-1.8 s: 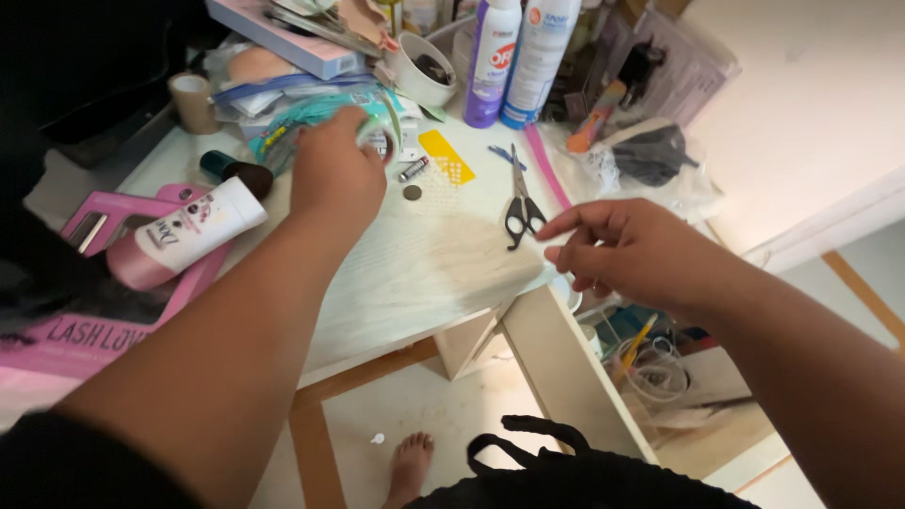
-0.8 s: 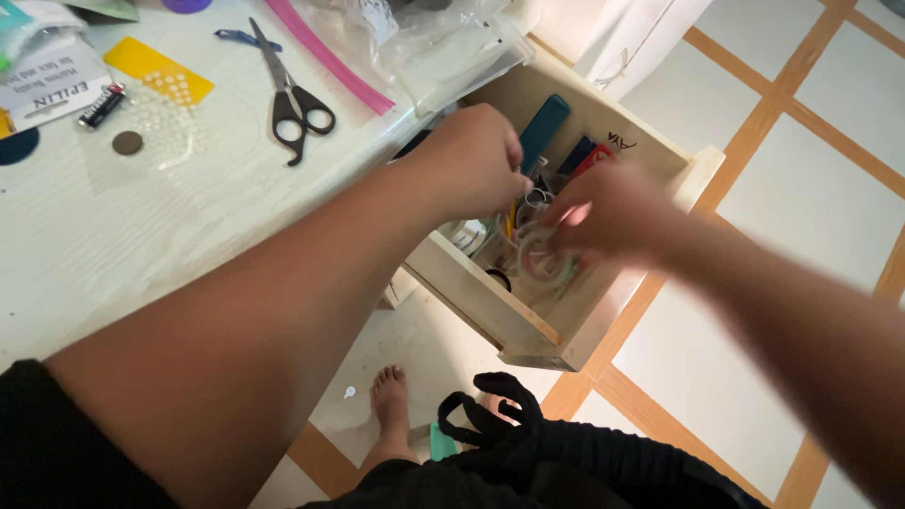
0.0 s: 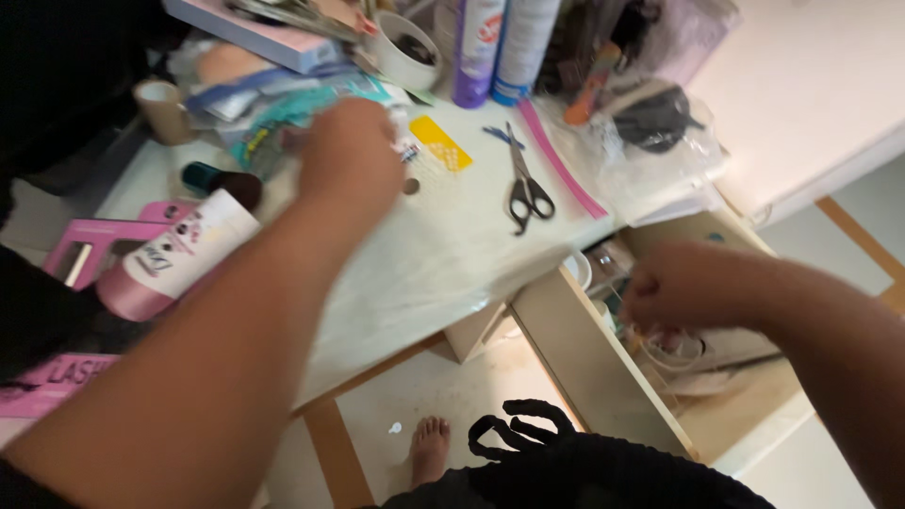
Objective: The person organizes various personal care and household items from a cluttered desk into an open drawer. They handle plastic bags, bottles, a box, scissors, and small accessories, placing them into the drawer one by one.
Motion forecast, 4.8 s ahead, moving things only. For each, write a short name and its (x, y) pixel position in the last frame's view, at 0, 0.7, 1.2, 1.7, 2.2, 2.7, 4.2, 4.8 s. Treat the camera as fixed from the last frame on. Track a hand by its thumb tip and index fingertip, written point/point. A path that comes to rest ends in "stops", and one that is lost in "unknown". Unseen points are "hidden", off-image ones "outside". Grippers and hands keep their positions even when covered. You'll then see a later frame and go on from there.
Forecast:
teal and clear plastic bag: (290, 116) (329, 48) (363, 115) (363, 124) (378, 42) (419, 65) (467, 105) (464, 89)
left hand: (387, 148)/(387, 139) (285, 58)/(273, 31) (294, 145)/(289, 118) (286, 161)/(271, 123) (288, 28)/(307, 31) (331, 52)/(338, 24) (429, 11)/(392, 3) (397, 93)/outside
right hand: (629, 313)/(638, 327) (413, 150)/(413, 149) (389, 121)/(384, 145) (376, 107)/(354, 135) (420, 35)/(425, 59) (466, 79)/(483, 75) (480, 86)/(468, 79) (510, 47)/(512, 39)

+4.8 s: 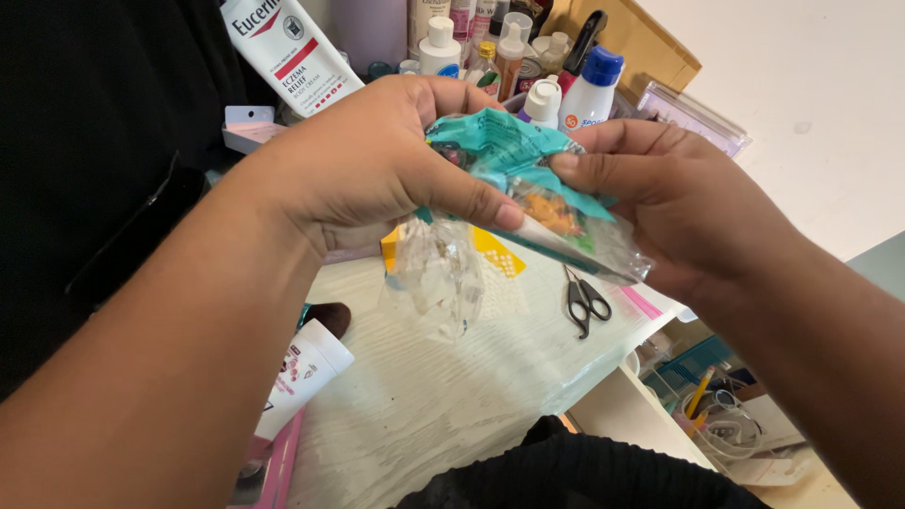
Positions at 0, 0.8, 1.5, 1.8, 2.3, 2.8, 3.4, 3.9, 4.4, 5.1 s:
teal and clear plastic bag: (516, 184) (533, 193) (533, 151) (566, 144) (563, 124) (579, 107) (702, 211) outside (818, 334) (711, 410)
left hand: (509, 223)/(515, 127) (450, 148)/(463, 145) (555, 175)/(526, 149) (583, 197)/(579, 152) (546, 115)/(565, 91) (549, 135)/(576, 76) (760, 99)/(772, 111) (871, 334)/(871, 294) (754, 309)/(743, 285) (687, 392)/(669, 380)
right hand: (580, 161)/(579, 154) (580, 180)/(572, 163) (581, 158)/(563, 167) (609, 141)/(596, 147) (641, 211)/(606, 127) (667, 207)/(618, 111) (659, 249)/(625, 257) (893, 272)/(841, 262) (791, 324)/(780, 297) (732, 426)/(697, 410)

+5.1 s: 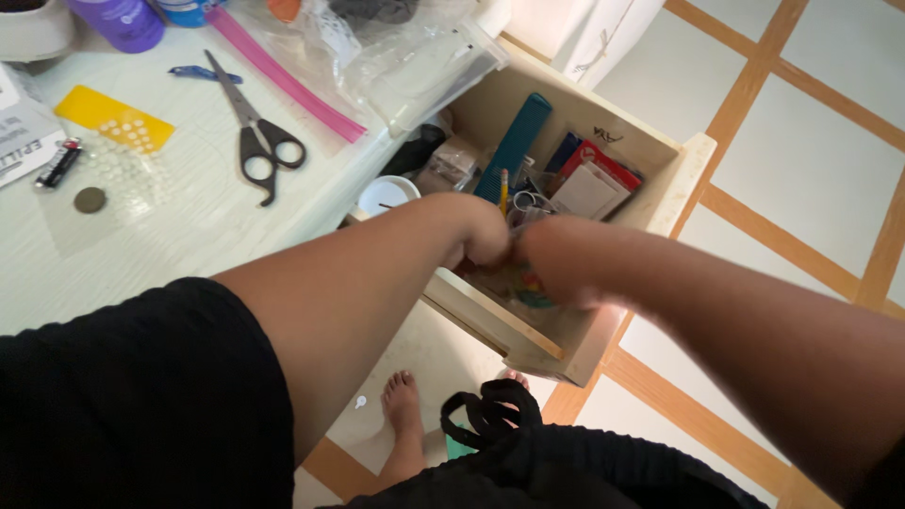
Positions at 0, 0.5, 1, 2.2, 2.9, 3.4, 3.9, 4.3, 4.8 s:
teal and clear plastic bag: (520, 283) hidden hidden hidden (530, 306) stops
small black and silver battery: (59, 164) (59, 164) hidden (389, 161) hidden hidden hidden hidden hidden
white and yellow Epilin box: (20, 130) (20, 130) (20, 130) (20, 130) (20, 130) (20, 130) (20, 130) outside (58, 170)
left hand: (505, 265)/(490, 254) (486, 265)/(469, 251) (125, 198)/(90, 184) (319, 194)/(315, 200) (443, 234)/(442, 228) (132, 147)/(108, 123) (126, 229)/(28, 182) (19, 202)/outside outside
right hand: (553, 285)/(524, 276) (534, 306)/(523, 306) (538, 318)/(534, 320) (433, 142)/(431, 147) (525, 229)/(517, 221) (496, 232)/(513, 231) (158, 331)/(139, 286) (160, 229)/(140, 172) (85, 144)/(106, 133)

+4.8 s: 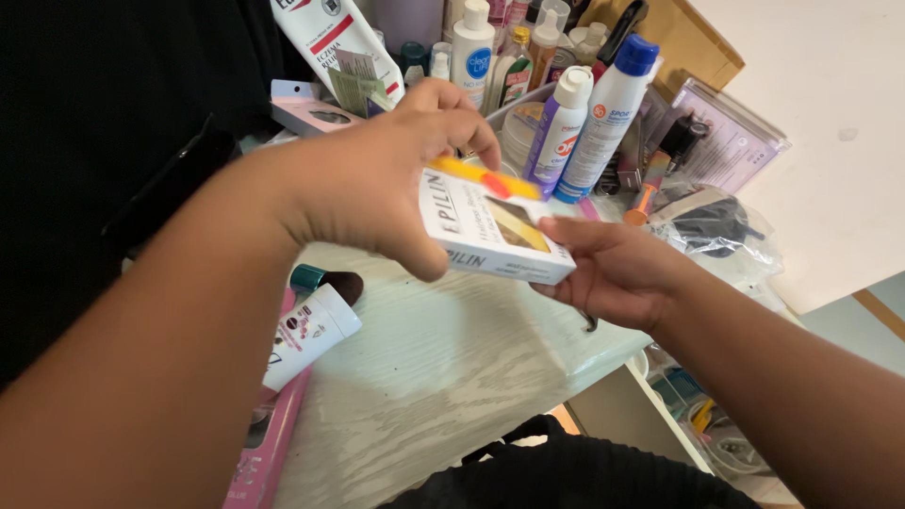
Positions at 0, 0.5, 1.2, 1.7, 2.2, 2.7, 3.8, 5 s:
white and yellow Epilin box: (495, 223) (558, 203) (848, 313) outside outside (902, 345) (705, 287) (727, 297)
left hand: (413, 271)/(474, 180) (524, 187)/(524, 179) (832, 281)/(803, 276) (834, 315)/(802, 314) outside/(736, 499) outside (684, 357)/(674, 347) (679, 356)/(667, 341)
right hand: (545, 218)/(526, 212) (610, 249)/(587, 229) (864, 342)/(810, 324) outside outside (892, 362)/(895, 327) (705, 300)/(714, 275) (731, 321)/(733, 298)

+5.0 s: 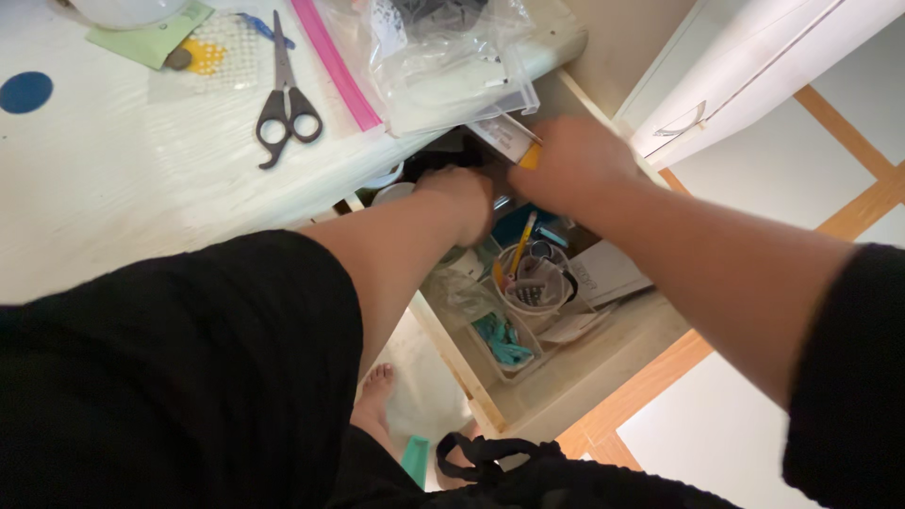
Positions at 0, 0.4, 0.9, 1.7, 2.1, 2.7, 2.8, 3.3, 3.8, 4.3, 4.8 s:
round black compact with pink blush: outside outside outside outside outside outside outside outside outside (291, 58) (517, 217)
left hand: (476, 219)/(477, 203) (465, 227)/(490, 196) (480, 223)/(488, 211) (249, 94)/(244, 63) outside outside outside outside outside outside (371, 124)/(380, 124)
right hand: (522, 174)/(536, 146) (524, 157)/(541, 103) (524, 169)/(551, 115) (320, 202)/(319, 190) (167, 123)/(220, 179) (91, 52)/(128, 65) (82, 7)/(119, 13) outside outside outside (509, 194)/(519, 173)

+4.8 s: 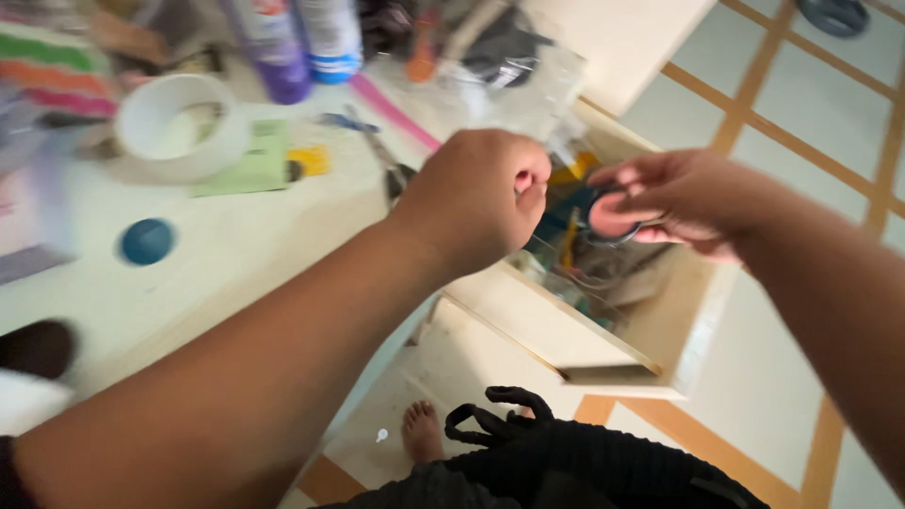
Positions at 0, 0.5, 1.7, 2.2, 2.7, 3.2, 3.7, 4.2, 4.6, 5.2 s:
round black compact with pink blush: (611, 215) (638, 227) (554, 288) hidden hidden hidden hidden hidden hidden hidden
wide clear tape roll: (180, 129) (180, 129) (180, 129) (180, 129) (180, 129) (179, 132) (459, 192) (656, 216) (672, 235) (516, 214)
left hand: (534, 188)/(534, 186) (533, 279)/(530, 277) (528, 289)/(522, 265) (532, 279)/(531, 270) (539, 274)/(544, 281) (237, 171)/(214, 147) (451, 175)/(471, 184) (615, 268)/(606, 265) (571, 315)/(533, 320) (548, 314)/(537, 310)
right hand: (605, 201)/(593, 184) (632, 238)/(625, 229) (542, 310)/(536, 290) (532, 296)/(524, 297) (537, 303)/(539, 316) (509, 269)/(515, 272) (516, 151)/(481, 164) (684, 204)/(646, 209) (706, 202)/(673, 221) (538, 189)/(527, 207)

